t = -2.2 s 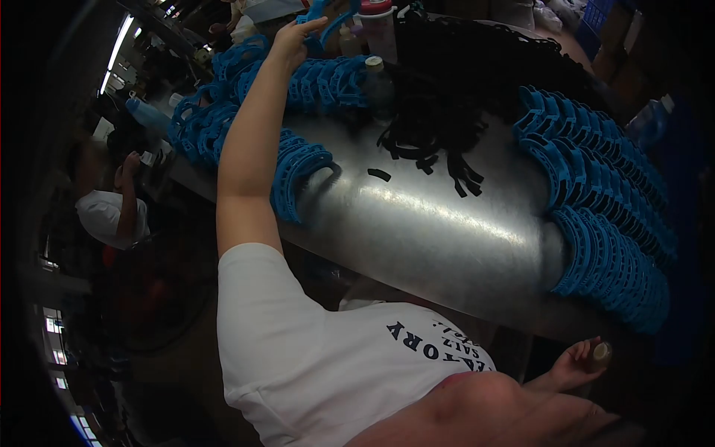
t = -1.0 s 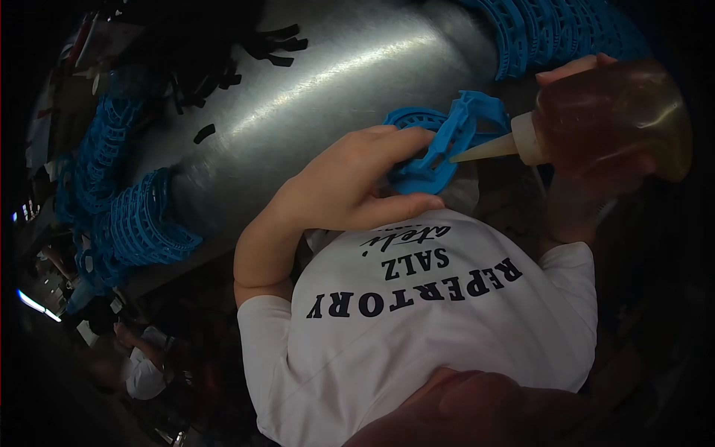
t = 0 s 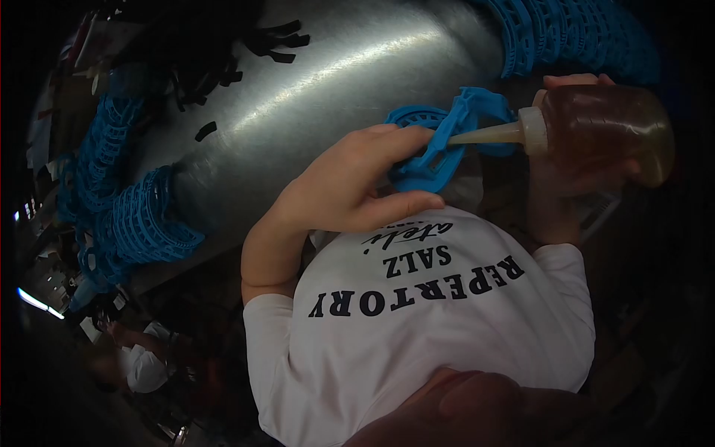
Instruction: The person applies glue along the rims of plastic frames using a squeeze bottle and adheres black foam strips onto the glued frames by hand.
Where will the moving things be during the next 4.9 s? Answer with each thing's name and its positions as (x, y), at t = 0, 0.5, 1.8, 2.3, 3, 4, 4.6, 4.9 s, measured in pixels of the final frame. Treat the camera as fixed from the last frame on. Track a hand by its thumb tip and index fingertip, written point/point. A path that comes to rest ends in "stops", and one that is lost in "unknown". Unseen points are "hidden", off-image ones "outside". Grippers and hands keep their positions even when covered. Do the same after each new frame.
curved blue plastic frame: (447, 129) (456, 139) (443, 100) (487, 98) (430, 115) (478, 99) (486, 94) (484, 97)
amber glue squeeze bottle: (598, 132) (608, 131) (597, 136) (595, 140) (594, 170) (572, 119) (628, 115) (621, 101)
left hand: (438, 209)/(440, 156) (431, 221)/(448, 155) (423, 200)/(428, 155) (488, 97)/(469, 113) (428, 109)/(423, 147) (473, 87)/(462, 124) (456, 132)/(446, 137) (457, 142)/(447, 139)
right hand: (646, 169)/(590, 67) (645, 170)/(615, 85) (625, 151)/(593, 107) (616, 163)/(616, 118) (609, 196)/(619, 141) (600, 128)/(569, 94) (667, 150)/(639, 85) (680, 158)/(652, 88)

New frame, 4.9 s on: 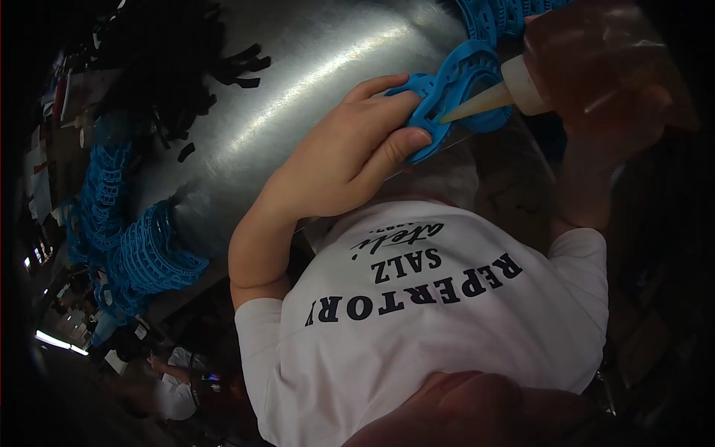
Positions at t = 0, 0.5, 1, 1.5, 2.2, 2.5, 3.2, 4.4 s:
curved blue plastic frame: (449, 87) (421, 90) (415, 111) (420, 114) (429, 116) (423, 111) (419, 122) (175, 234)
amber glue squeeze bottle: (598, 65) (564, 71) (566, 67) (583, 121) (572, 68) (586, 99) (561, 138) (492, 64)
left hand: (428, 138)/(420, 136) (413, 164)/(406, 155) (403, 204)/(404, 196) (389, 218)/(388, 207) (392, 196)/(381, 187) (396, 186)/(380, 179) (371, 214)/(380, 204) (228, 250)/(215, 247)
right hand: (669, 116)/(629, 45) (625, 103)/(581, 23) (607, 88)/(579, 33) (604, 142)/(597, 100) (611, 86)/(578, 35) (629, 108)/(612, 48) (583, 147)/(559, 113) (521, 52)/(465, 47)

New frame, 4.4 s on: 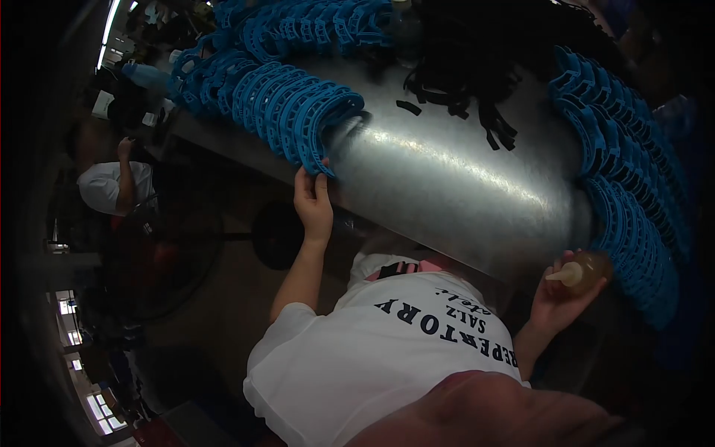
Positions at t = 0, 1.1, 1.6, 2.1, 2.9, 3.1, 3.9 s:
curved blue plastic frame: (324, 117) (349, 126) stops
amber glue squeeze bottle: (583, 272) (436, 168) (436, 172) (415, 167) (428, 167) stops
folded black pad: hidden (444, 89) (437, 53) (514, 135) (486, 17) (422, 3) (529, 44)
clear water bottle with white cap: (407, 31) (407, 31) (407, 31) (407, 31) (407, 31) (407, 31) (487, 16)
left hand: (323, 176)/(317, 161) (460, 177)/(440, 148) (457, 184)/(440, 152) (442, 181)/(425, 149) (450, 181)/(433, 150) stops
right hand: (601, 279)/(581, 251) (430, 88)/(433, 77) (462, 49)/(458, 40) (537, 140)/(544, 126) (478, 18)/(485, 6) (442, 8)/outside (534, 25)/(534, 36)

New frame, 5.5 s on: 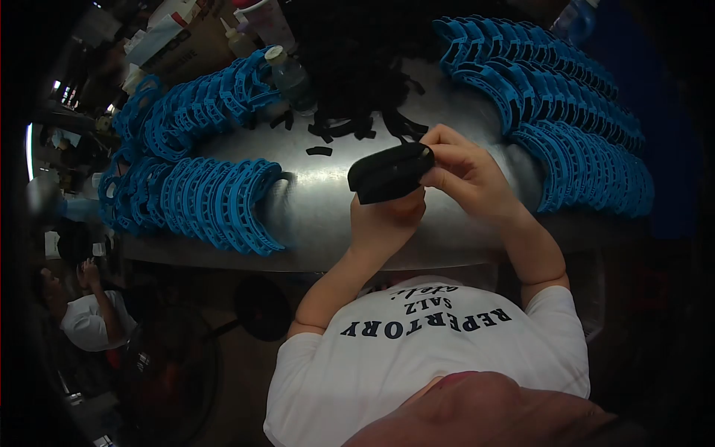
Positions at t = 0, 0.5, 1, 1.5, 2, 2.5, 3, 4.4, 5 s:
amber glue squeeze bottle: (402, 208) (400, 251) (410, 251) (434, 217) (364, 192) (314, 165) (306, 159) (324, 171) (324, 171)
folded black pad: (391, 171) (439, 235) (454, 241) (463, 173) (463, 59) hidden hidden hidden hidden
left hand: (426, 199)/(410, 169) (418, 281)/(444, 265) (428, 273)/(454, 248) (443, 222)/(428, 186) (396, 207)/(375, 173) (343, 165)/(305, 149) (336, 162)/(292, 147) (344, 198)/(329, 181) (323, 198)/(303, 178)
right hand: (428, 179)/(410, 171) (453, 210)/(430, 212) (468, 218)/(452, 216) (483, 183)/(480, 168) (472, 81)/(480, 68) (675, 309)/(661, 312) unknown

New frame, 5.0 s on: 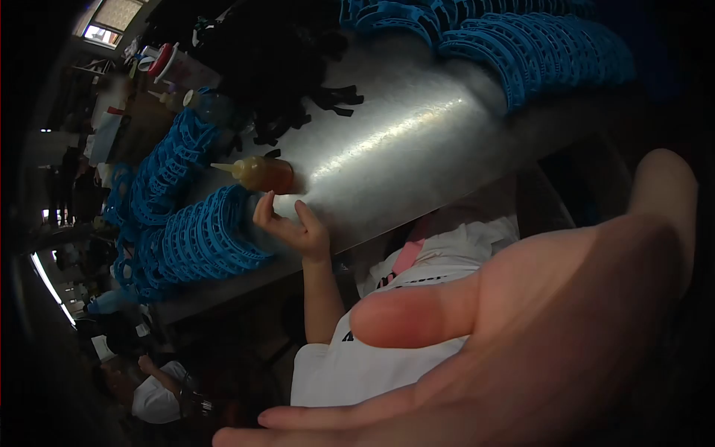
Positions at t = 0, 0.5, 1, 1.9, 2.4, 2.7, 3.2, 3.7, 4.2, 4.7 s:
left hand: (299, 203)/(270, 194) (298, 204)/(271, 194) (286, 379)/(233, 349) outside (437, 334)/(437, 336) (330, 258)/(330, 252) (258, 199)/(248, 199) (303, 69)/(296, 60) (305, 98)/(299, 89) (303, 164)/(298, 156)
right hand: (493, 257)/(470, 244) (552, 273)/(534, 273) (664, 315)/(656, 338) unknown

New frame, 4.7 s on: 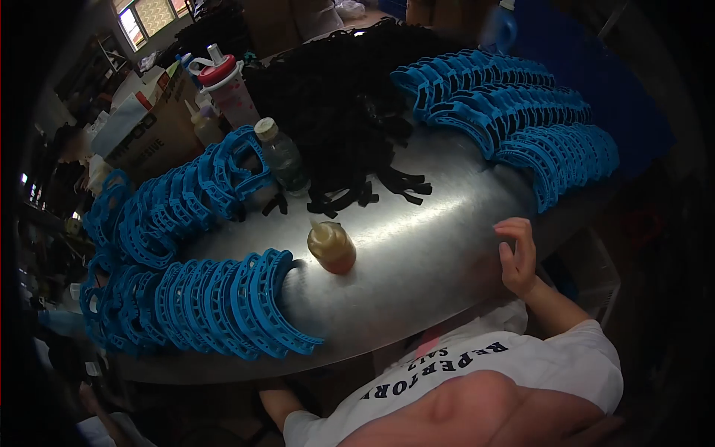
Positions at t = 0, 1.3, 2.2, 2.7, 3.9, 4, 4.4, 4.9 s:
curved blue plastic frame: hidden hidden (603, 163) (504, 201) (449, 260) (449, 248) (451, 245) hidden
left hand: (305, 235)/(302, 225) (340, 398)/(353, 392) (323, 351)/(317, 334) (451, 284)/(429, 238) (455, 322)/(414, 250) (456, 314)/(416, 243) (457, 312)/(416, 242) unknown
right hand: (505, 244)/(501, 232) (552, 281)/(547, 321) (616, 167)/(611, 172) (548, 176)/(534, 189) (421, 239)/(416, 236) (421, 230)/(416, 229) (419, 232)/(414, 231) (428, 235)/(425, 234)

